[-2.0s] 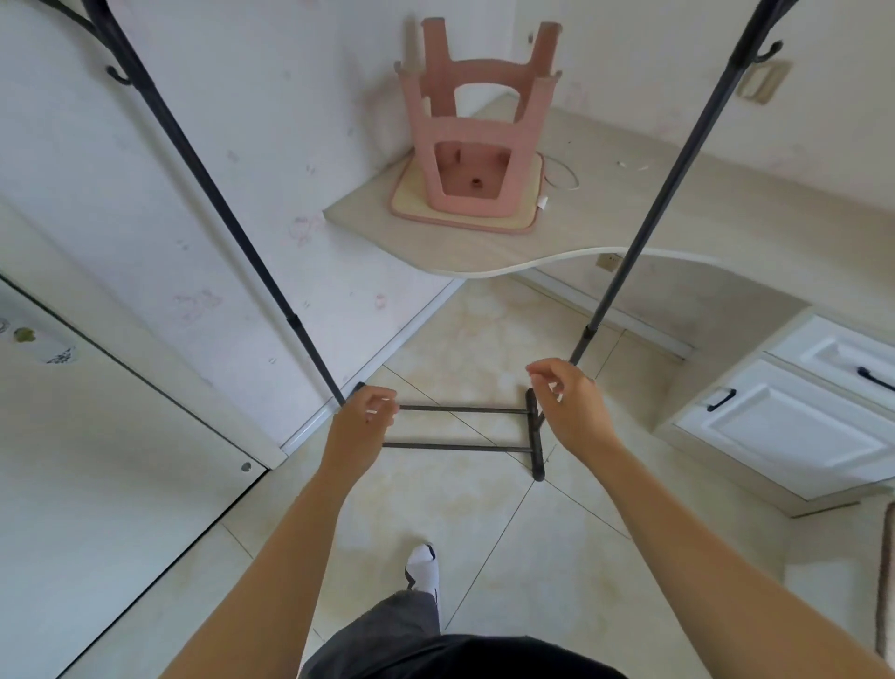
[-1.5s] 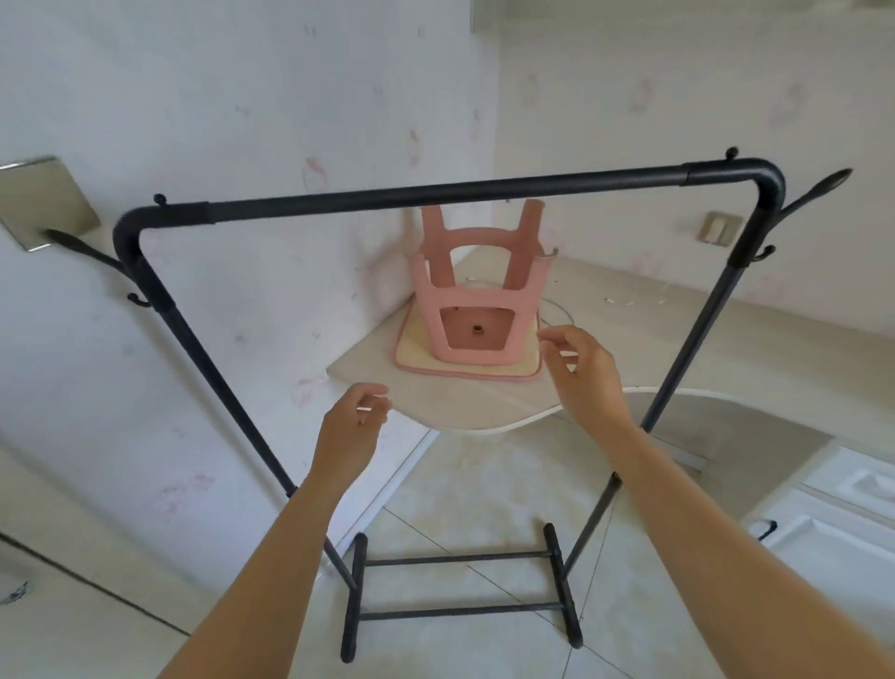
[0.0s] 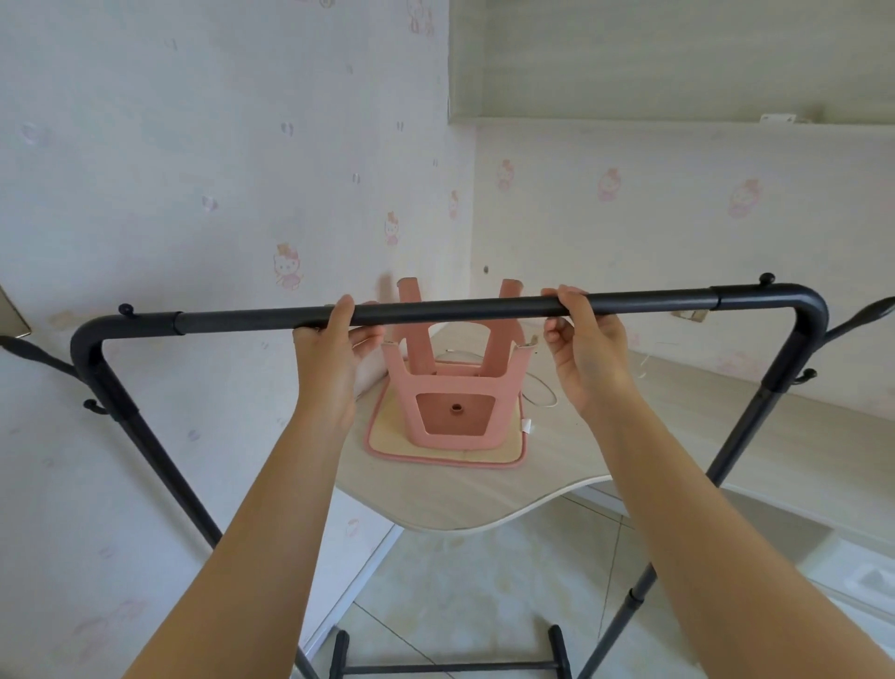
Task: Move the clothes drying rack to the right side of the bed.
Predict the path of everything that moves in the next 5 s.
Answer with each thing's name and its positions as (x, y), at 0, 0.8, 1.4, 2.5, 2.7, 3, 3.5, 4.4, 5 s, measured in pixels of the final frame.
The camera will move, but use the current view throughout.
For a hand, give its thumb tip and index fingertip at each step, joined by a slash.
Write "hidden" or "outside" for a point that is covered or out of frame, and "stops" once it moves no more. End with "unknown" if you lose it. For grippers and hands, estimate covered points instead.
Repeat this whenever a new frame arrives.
black metal clothes drying rack: (450, 309) (552, 321) (660, 350) outside outside outside outside outside hidden
left hand: (351, 298)/(351, 308) (452, 302)/(457, 317) (571, 320)/(553, 322) outside/(887, 425) outside outside outside outside unknown
right hand: (559, 291)/(560, 295) (694, 324)/(689, 332) outside/(891, 404) outside outside unknown

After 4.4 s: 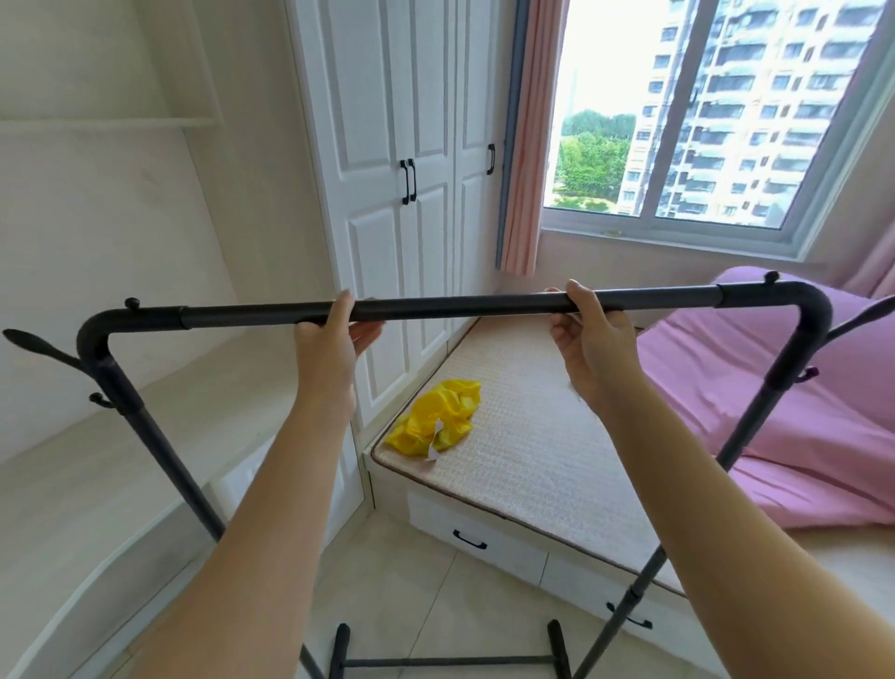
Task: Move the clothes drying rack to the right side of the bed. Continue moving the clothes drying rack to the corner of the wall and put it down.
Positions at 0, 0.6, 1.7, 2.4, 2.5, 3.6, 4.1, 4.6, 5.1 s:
black metal clothes drying rack: (454, 307) (601, 310) outside outside outside outside outside hidden hidden
left hand: (350, 295)/(360, 308) (500, 287)/(501, 298) (788, 300)/(797, 317) outside outside outside outside outside unknown
right hand: (568, 284)/(565, 292) (736, 304)/(736, 313) outside outside outside unknown

